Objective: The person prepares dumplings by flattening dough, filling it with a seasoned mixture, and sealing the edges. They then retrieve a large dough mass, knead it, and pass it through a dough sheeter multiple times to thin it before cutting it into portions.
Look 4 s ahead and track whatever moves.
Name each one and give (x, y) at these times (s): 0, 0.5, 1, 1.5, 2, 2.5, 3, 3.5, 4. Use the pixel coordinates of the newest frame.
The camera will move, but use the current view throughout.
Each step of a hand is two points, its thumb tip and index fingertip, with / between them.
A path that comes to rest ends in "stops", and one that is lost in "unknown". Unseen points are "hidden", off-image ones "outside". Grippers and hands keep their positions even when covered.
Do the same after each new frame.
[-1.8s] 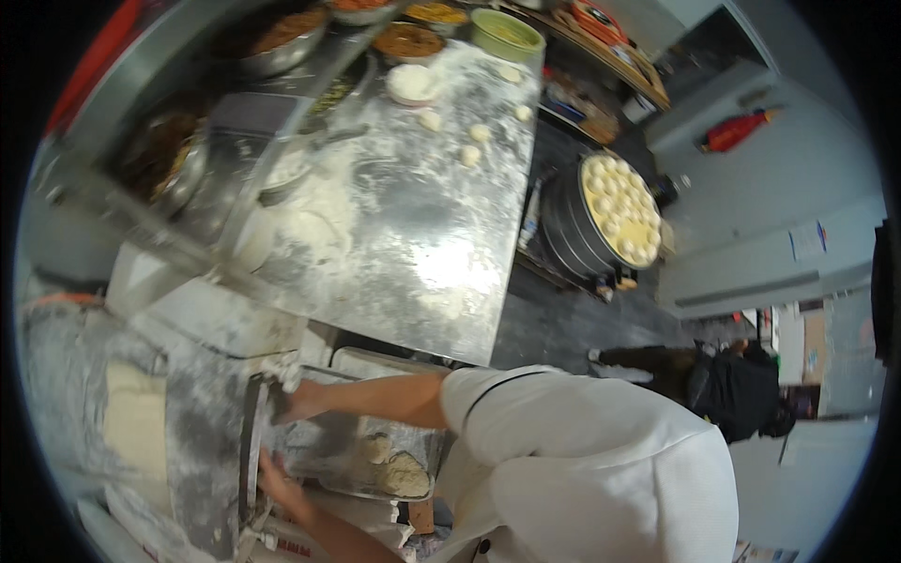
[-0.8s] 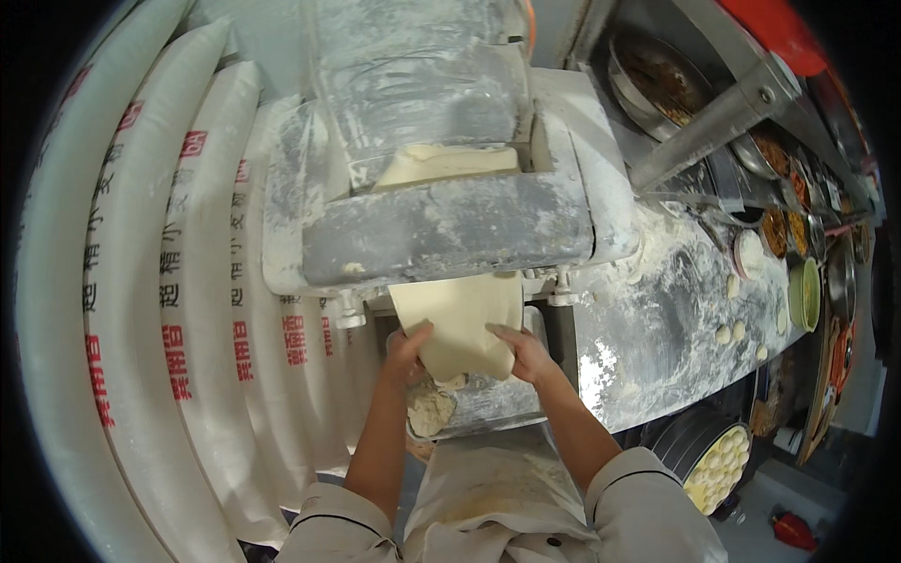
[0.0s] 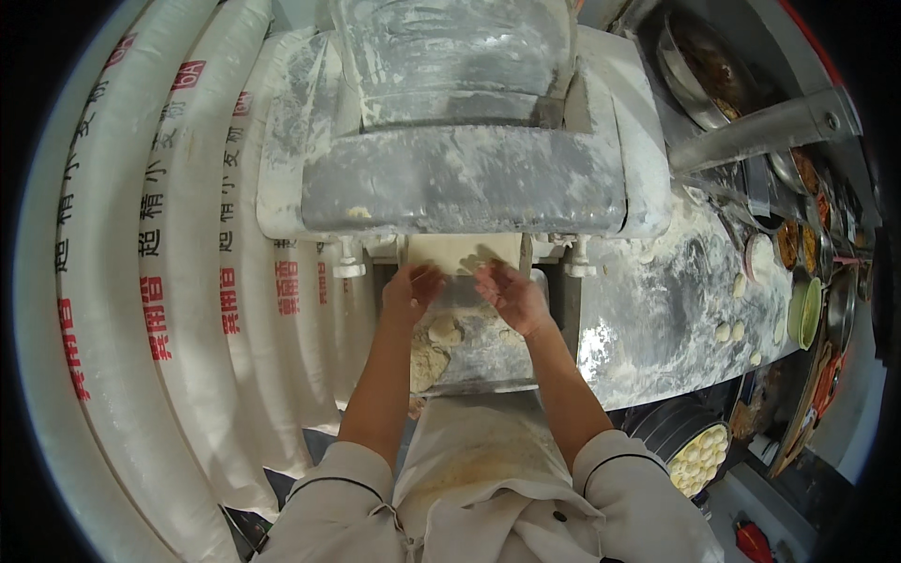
large dough sheet: (462, 253) (454, 253) (497, 276) (449, 21) (435, 67) (435, 67) (495, 264) (516, 273) (474, 310)
left hand: (412, 258)/(428, 259) (431, 248)/(429, 238) (510, 292)/(492, 250) outside (402, 149)/(423, 129) (451, 278)/(433, 255) (412, 249)/(431, 247) (418, 255)/(445, 253) (440, 329)/(443, 327)
right hand: (511, 265)/(495, 260) (507, 228)/(493, 219) (530, 283)/(517, 268) outside (472, 201)/(467, 146) (513, 279)/(516, 269) (503, 238)/(489, 238) (501, 279)/(492, 266) (508, 355)/(508, 335)

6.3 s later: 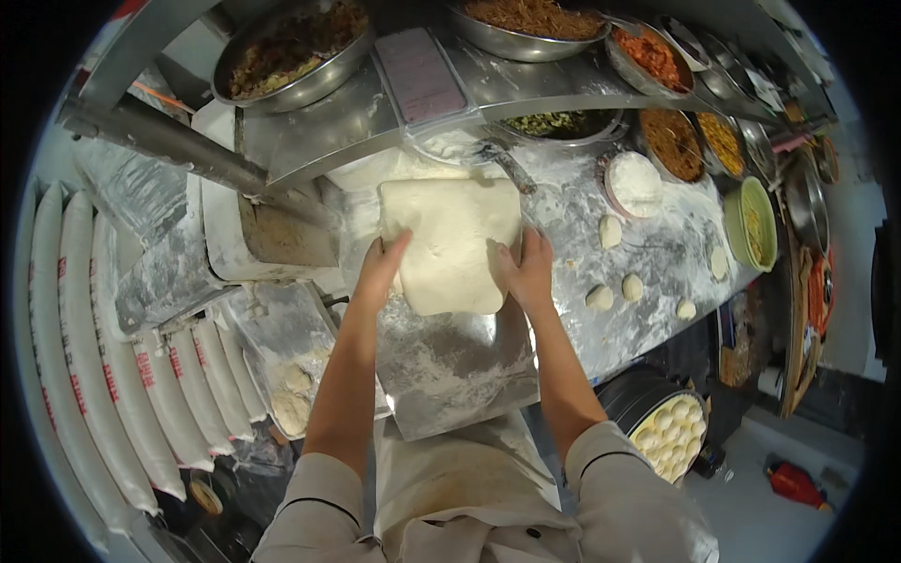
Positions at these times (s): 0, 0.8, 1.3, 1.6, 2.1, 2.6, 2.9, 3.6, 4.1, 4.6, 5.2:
large dough sheet: (450, 242) (456, 267) stops
metal cleaver: (493, 152) (493, 152) (493, 152) (493, 152) (493, 152) (493, 152) (493, 152) (496, 145) (468, 303) (432, 325) (511, 290)
small dough ball: (600, 297) (600, 297) (600, 297) (600, 297) (598, 288) (692, 235) stops
small dough ball: (686, 308) (686, 308) (686, 308) (686, 308) (686, 308) (687, 303) (696, 255) stops
left hand: (410, 229)/(411, 232) (198, 222)/(214, 215) (91, 93)/(97, 108) (260, 350)/(273, 349) (583, 240)/(560, 218) (628, 258)/(612, 234) (674, 257)/(671, 237) (480, 356)/(455, 330) (511, 378)/(503, 372) (475, 340)/(457, 325) (430, 369)/(412, 371)
right hand: (493, 247)/(516, 228) (451, 141)/(450, 124) (503, 242)/(498, 233) (536, 316)/(537, 290) (611, 308)/(591, 298) (686, 312)/(682, 318) (686, 279)/(682, 275) (528, 151)/(516, 164) (525, 314)/(526, 303) (484, 307)/(482, 302) (550, 286)/(553, 277)

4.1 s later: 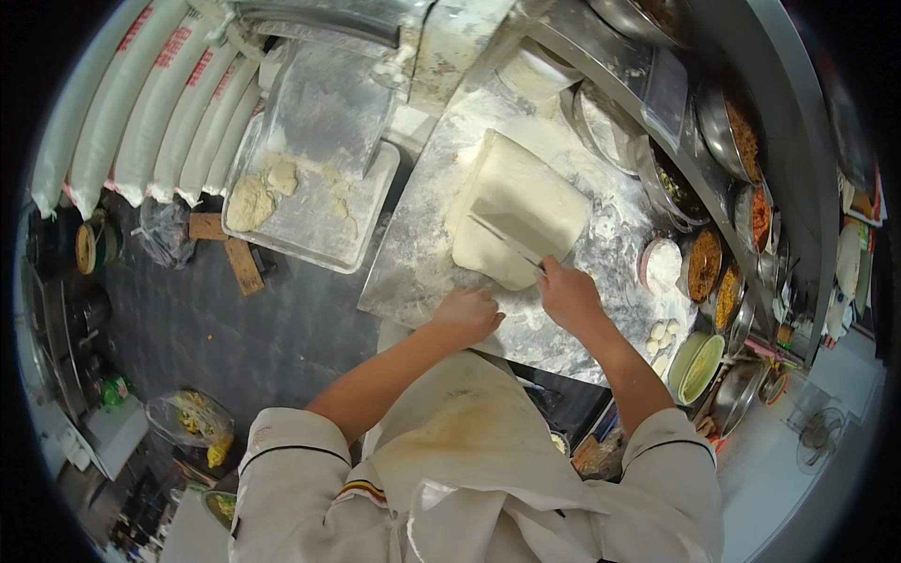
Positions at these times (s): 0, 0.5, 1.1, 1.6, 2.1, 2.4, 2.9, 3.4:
metal cleaver: (510, 235) (465, 227) (551, 254) (484, 202) (584, 244) (646, 169) (663, 184) hidden
tapered dough strip: hidden hidden (465, 268) (437, 269) (437, 269) (437, 269) hidden hidden
long dough strip: hidden hidden hidden hidden (523, 239) (521, 240) (595, 353) (569, 342)
left hand: (496, 318)/(490, 310) (489, 266)/(482, 243) (440, 259)/(417, 249) (512, 241)/(506, 223) (493, 215)/(468, 188) (495, 230)/(475, 224) (579, 346)/(594, 334) (552, 311)/(575, 299)
right hand: (542, 279)/(547, 273) (515, 248)/(514, 243) (573, 276)/(578, 271) (522, 223)/(527, 218) (595, 272)/(596, 254) (631, 169)/(611, 169) (620, 340)/(615, 321) (565, 326)/(567, 322)

